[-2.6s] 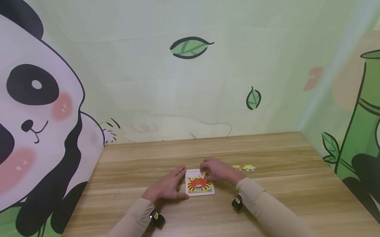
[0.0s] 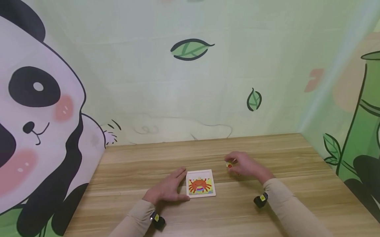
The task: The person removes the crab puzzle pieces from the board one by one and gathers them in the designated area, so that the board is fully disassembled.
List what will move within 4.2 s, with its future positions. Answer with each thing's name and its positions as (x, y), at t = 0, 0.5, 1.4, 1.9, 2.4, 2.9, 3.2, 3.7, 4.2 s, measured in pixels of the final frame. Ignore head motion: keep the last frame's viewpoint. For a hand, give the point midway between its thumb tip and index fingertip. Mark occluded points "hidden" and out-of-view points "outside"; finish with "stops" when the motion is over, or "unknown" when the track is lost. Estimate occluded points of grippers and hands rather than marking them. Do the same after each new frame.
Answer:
yellow puzzle piece with red crab claw: (229, 165) (239, 163) (253, 163) (258, 165) (262, 167) (263, 168) stops
right hand: (222, 161) (230, 160) (243, 160) (248, 162) (252, 163) (253, 165) stops

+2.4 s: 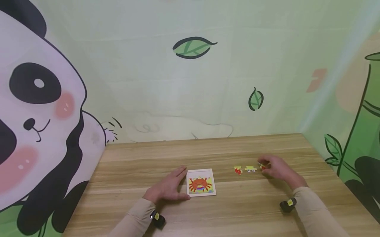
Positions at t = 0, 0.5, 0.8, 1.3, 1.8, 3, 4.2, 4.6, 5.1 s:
right hand: (252, 163) (254, 165) (253, 165) (254, 165) (254, 167) (248, 164) (230, 165) (224, 167) (215, 169)

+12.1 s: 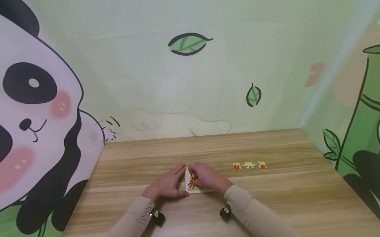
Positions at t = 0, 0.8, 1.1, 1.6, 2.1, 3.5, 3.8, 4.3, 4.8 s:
yellow puzzle piece with crab legs: (193, 176) (195, 175) (195, 174) (200, 171) (206, 170) (232, 171) (236, 172) (240, 174) (242, 176)
right hand: (191, 174) (190, 173) (190, 173) (195, 170) (200, 168) (224, 168) (228, 170) (232, 171) (235, 173)

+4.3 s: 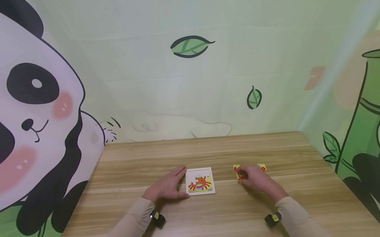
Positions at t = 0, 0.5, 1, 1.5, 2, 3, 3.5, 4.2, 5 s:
right hand: (233, 173) (236, 175) (237, 176) (237, 177) (235, 174) (212, 170) (202, 171) (197, 173) (195, 175)

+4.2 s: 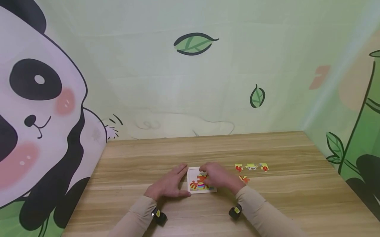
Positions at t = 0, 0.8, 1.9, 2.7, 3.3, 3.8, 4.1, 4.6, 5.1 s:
orange crab body puzzle piece: (201, 178) (201, 178) (201, 178) (202, 178) (202, 177) (203, 175) (206, 173) (215, 172) (223, 172)
right hand: (198, 171) (196, 173) (196, 174) (196, 174) (197, 173) (198, 171) (200, 170) (208, 168) (216, 168)

